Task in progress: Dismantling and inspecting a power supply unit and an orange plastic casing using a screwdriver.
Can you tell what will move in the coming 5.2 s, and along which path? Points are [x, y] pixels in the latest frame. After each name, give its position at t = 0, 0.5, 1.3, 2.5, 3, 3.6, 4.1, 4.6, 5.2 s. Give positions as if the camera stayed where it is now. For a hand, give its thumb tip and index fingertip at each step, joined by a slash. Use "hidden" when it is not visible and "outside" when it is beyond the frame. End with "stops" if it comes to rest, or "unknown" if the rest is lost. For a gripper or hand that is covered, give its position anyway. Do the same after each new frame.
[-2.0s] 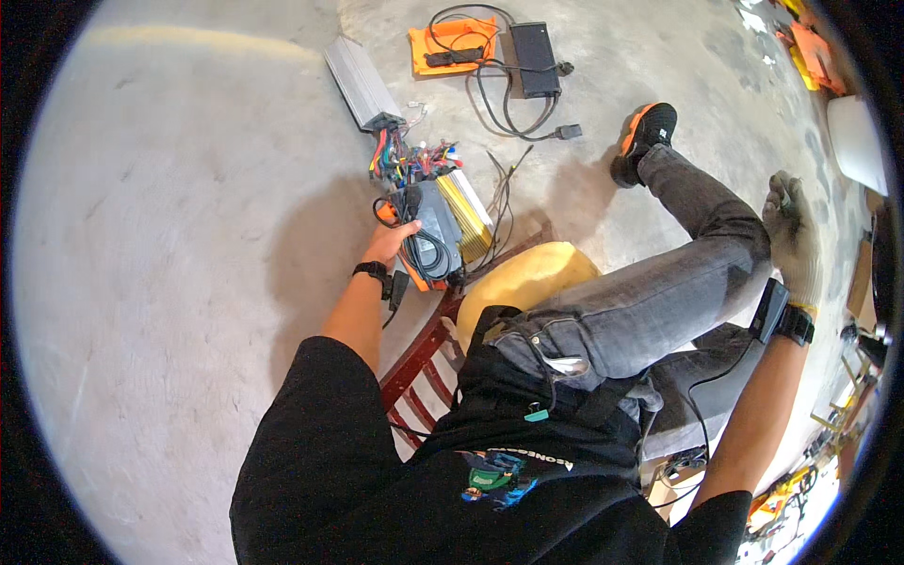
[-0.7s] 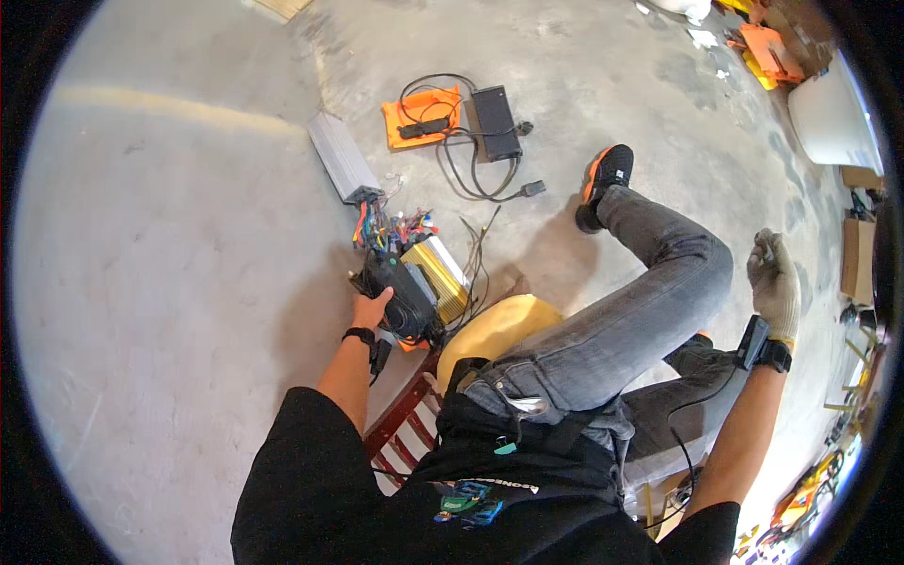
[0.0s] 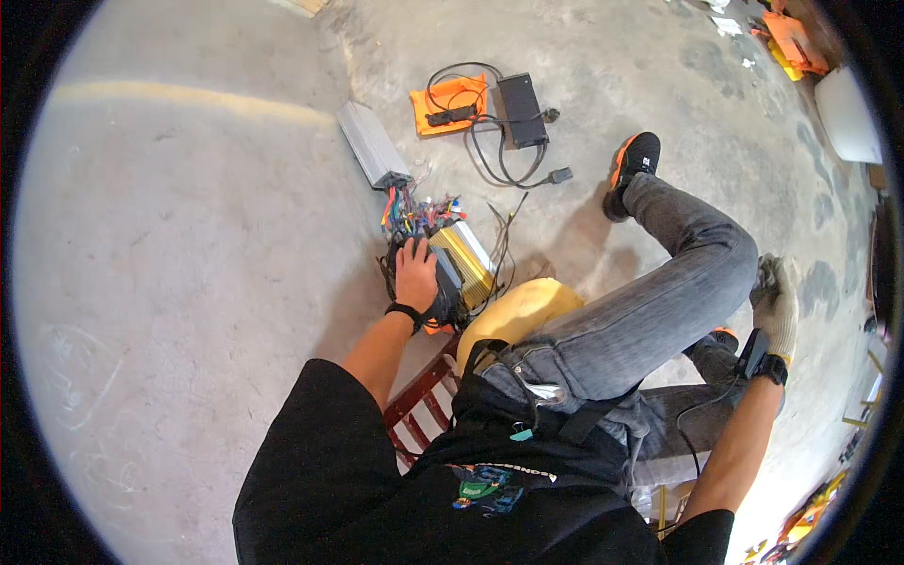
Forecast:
orange plastic casing with black module and wire: [449, 105] [449, 105] [449, 105] [449, 105] [449, 105] [451, 114] [392, 140] [424, 22] [812, 199]
green-handled screwdriver: hidden hidden hidden hidden hidden hidden [681, 283] [686, 311] hidden
left hand: [432, 270]/[430, 253] [447, 289]/[441, 272] [448, 304]/[445, 283] [464, 186]/[456, 184] [464, 153]/[454, 150] [464, 139]/[467, 141] [376, 154]/[364, 155] [372, 58]/[373, 38] [749, 168]/[761, 126]
right hand: [781, 259]/[770, 258] [778, 264]/[768, 264] [767, 273]/[757, 271] [727, 321]/[717, 329] [684, 321]/[677, 325] [697, 294]/[689, 301] [687, 295]/[680, 302] [688, 303]/[680, 305] [831, 290]/[832, 260]

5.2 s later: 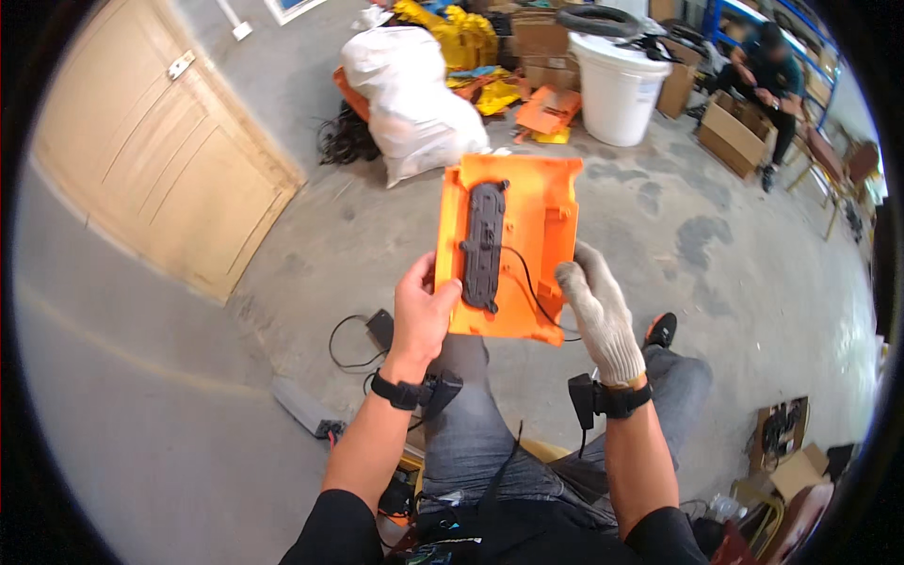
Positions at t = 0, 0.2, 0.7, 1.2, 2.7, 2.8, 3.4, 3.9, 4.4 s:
orange plastic casing with black module and wire: [507, 249] [558, 286] [595, 292] [608, 281] [568, 290] [579, 286] [531, 327] [497, 299] [487, 314]
green-handled screwdriver: hidden hidden hidden [597, 380] hidden hidden hidden [592, 380] [591, 400]
left hand: [455, 281]/[452, 251] [501, 302]/[501, 273] [468, 305]/[500, 314] [517, 355]/[530, 357] [555, 370]/[565, 358] [533, 372]/[552, 361] [494, 334]/[503, 320] [462, 292]/[473, 286] [451, 306]/[459, 308]
right hand: [569, 268]/[575, 248] [586, 286]/[574, 275] [627, 285]/[606, 278] [628, 287]/[619, 282] [568, 317]/[561, 320] [584, 312]/[578, 314] [556, 323]/[542, 322] [627, 345]/[626, 338] [583, 408]/[588, 417]

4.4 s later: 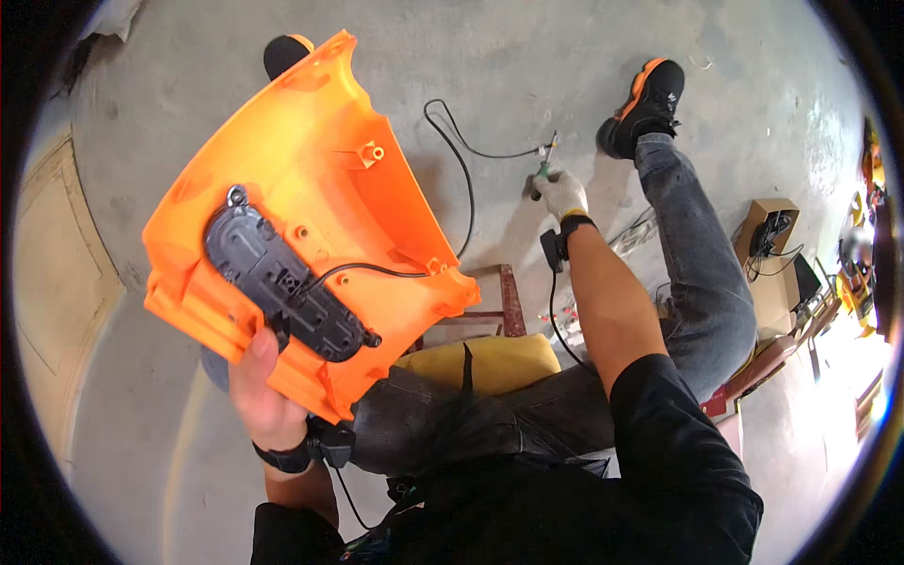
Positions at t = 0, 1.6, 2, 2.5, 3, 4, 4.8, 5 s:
orange plastic casing with black module and wire: [308, 233] [412, 247] [435, 239] [437, 237] [443, 224] [446, 225] [438, 230] [433, 224]
green-handled screwdriver: [544, 168] [591, 424] [556, 404] [614, 379] [478, 411] [472, 401] [461, 394] [468, 419]
left hand: [240, 334]/[254, 277] [344, 253]/[371, 226] [378, 240]/[405, 220] [387, 236]/[413, 218] [398, 228]/[416, 195] [409, 242]/[424, 194] [404, 239]/[418, 204] [395, 224]/[409, 199]
right hand: [534, 180]/[542, 185] [614, 370]/[609, 322] [582, 373]/[573, 336] [628, 352]/[617, 314] [500, 395]/[487, 344] [499, 376]/[477, 352] [479, 365]/[482, 333] [509, 364]/[493, 323]

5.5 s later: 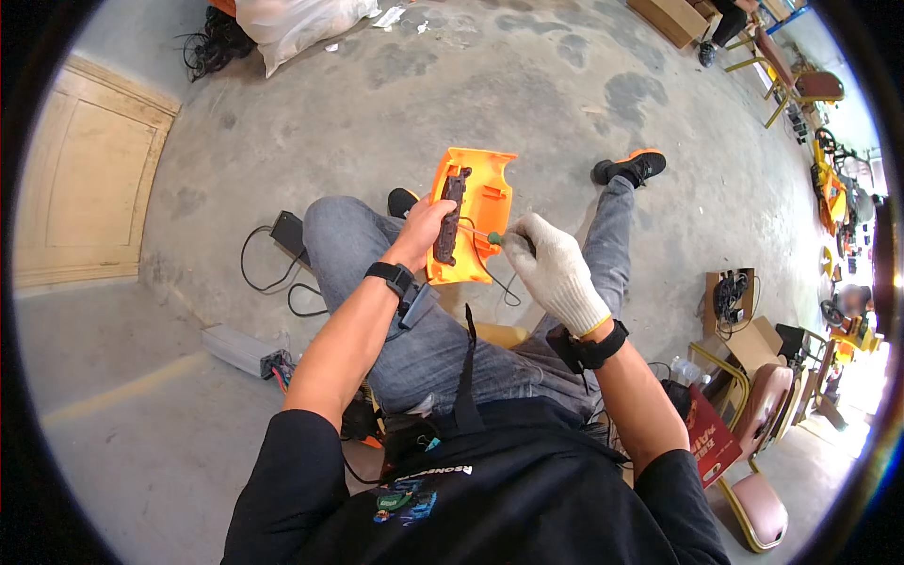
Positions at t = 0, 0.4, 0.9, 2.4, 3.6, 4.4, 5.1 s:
green-handled screwdriver: [494, 239] [491, 234] [489, 232] [485, 227] [489, 221] [495, 214] [513, 212]
right hand: [509, 241]/[517, 238] [508, 232]/[523, 218] [502, 241]/[512, 219] [494, 235]/[504, 207] [506, 222]/[509, 199] [517, 212]/[516, 197] [540, 204]/[534, 202]

